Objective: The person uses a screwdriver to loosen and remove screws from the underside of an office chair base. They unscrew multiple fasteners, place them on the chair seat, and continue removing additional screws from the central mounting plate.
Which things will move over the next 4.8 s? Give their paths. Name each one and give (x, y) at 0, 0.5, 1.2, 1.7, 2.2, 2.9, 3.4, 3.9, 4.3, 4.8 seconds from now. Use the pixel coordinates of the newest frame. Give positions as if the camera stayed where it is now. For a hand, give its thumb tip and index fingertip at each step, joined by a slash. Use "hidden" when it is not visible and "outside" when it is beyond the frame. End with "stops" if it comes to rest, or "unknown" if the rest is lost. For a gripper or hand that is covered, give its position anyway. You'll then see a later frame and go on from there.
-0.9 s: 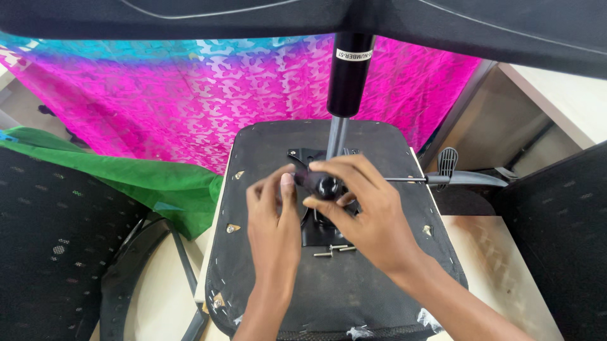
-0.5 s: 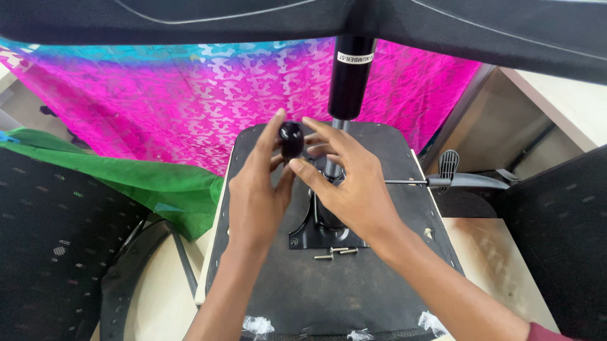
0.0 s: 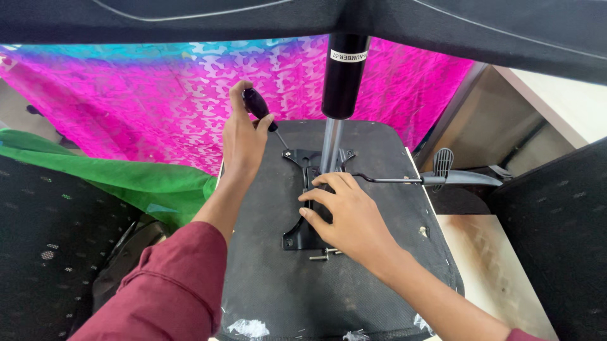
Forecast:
black-handled screwdriver: (265, 115) (266, 112) (271, 110) (272, 109) (284, 102) (281, 104) (286, 104) stops
left hand: (269, 117)/(246, 84) (270, 115)/(253, 79) (275, 112)/(260, 76) (274, 109)/(262, 73) (295, 81)/(276, 66) (295, 79)/(279, 70) (296, 81)/(279, 70) (298, 82)/(276, 72) (298, 85)/(293, 69) (300, 84)/(284, 73)
right hand: (304, 214)/(305, 200) (304, 211)/(305, 200) (305, 209)/(307, 199) (305, 207)/(307, 199) (306, 205)/(310, 198) stops

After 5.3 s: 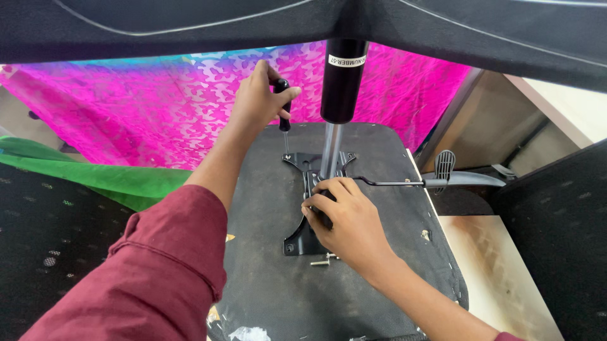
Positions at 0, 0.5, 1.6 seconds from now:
left hand: (296, 89)/(277, 80) (294, 86)/(277, 70) (298, 82)/(299, 72)

